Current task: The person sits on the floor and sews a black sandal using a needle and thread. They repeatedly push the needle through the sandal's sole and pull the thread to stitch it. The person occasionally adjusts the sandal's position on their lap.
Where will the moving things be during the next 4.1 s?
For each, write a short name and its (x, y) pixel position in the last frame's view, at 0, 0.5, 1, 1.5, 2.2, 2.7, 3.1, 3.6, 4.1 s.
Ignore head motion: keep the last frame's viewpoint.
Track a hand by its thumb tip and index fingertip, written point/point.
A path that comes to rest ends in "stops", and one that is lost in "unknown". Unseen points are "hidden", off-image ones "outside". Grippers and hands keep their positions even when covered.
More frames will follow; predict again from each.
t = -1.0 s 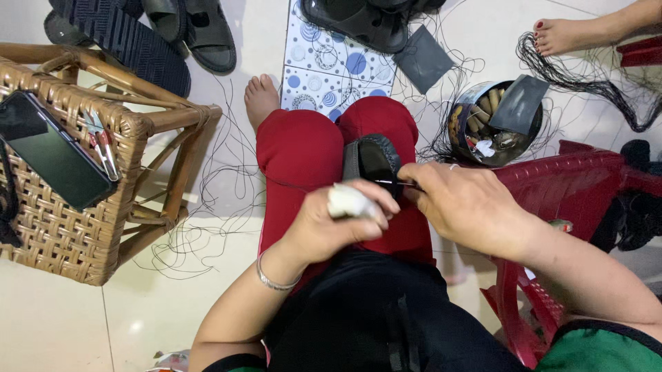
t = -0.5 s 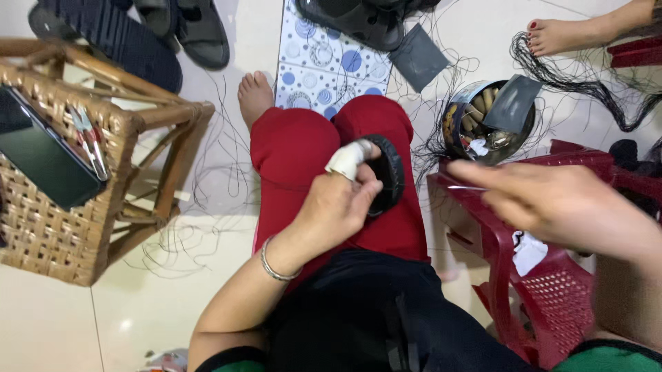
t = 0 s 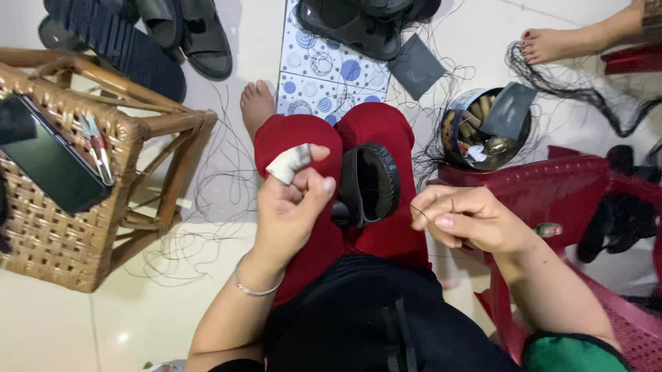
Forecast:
black sandal: (368, 185) (368, 185) (368, 185) (368, 185) (368, 185) (373, 177) (372, 174) (382, 177) (378, 180)
sewing needle awl: (463, 217) (641, 109) (448, 196) (466, 191) (410, 181) (410, 172) (407, 174) (412, 178) hidden
black sewing thread: (420, 212) (414, 191) (250, 181) (403, 191) (265, 181) (282, 173) (277, 178) (292, 185) (415, 196)
left hand: (335, 182)/(331, 152) (328, 224)/(325, 225) (173, 143)/(205, 129) (377, 186)/(375, 157) (356, 183)/(328, 133) (399, 192)/(382, 125) (375, 197)/(370, 188) (385, 189)/(386, 175) (359, 179)/(364, 156)
right hand: (434, 215)/(417, 225) (619, 90)/(618, 88) (416, 195)/(404, 197) (437, 178)/(418, 187) (442, 196)/(407, 178) (418, 184)/(418, 159) (410, 178)/(402, 155) (444, 189)/(423, 176) (442, 198)/(444, 224)

